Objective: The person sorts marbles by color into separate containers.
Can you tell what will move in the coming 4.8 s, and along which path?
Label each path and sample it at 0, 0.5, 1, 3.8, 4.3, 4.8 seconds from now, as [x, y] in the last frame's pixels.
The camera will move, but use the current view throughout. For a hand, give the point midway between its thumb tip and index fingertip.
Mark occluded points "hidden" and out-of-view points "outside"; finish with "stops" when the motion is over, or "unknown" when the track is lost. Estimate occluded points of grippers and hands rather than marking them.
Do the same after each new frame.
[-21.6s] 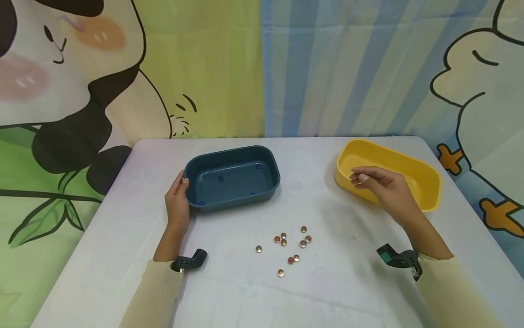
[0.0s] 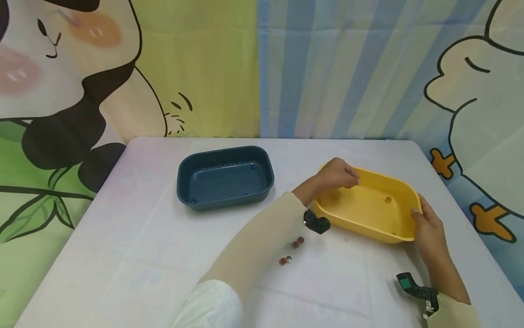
left hand: [359, 182] [362, 188] [357, 214] [285, 267] [284, 266] [284, 259]

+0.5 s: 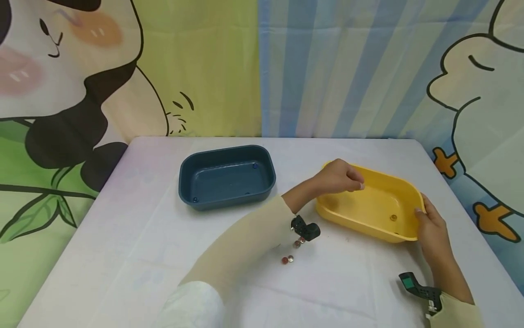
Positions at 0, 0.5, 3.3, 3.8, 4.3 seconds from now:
left hand: [364, 188] [359, 213] [287, 266] [286, 265] [286, 259]

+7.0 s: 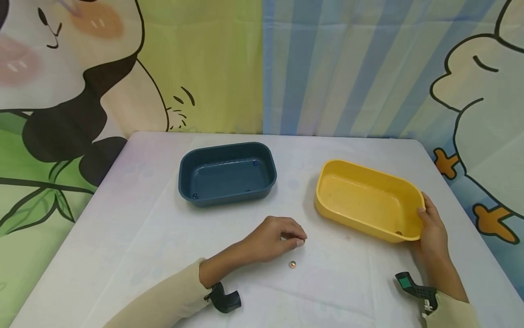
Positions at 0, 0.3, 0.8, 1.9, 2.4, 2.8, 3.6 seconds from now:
red marble: [304, 241] [302, 239] [307, 222] [329, 175] [342, 157] [356, 156] [371, 173]
left hand: [303, 243] [301, 242] [305, 224] [329, 176] [341, 158] [355, 156] [370, 174]

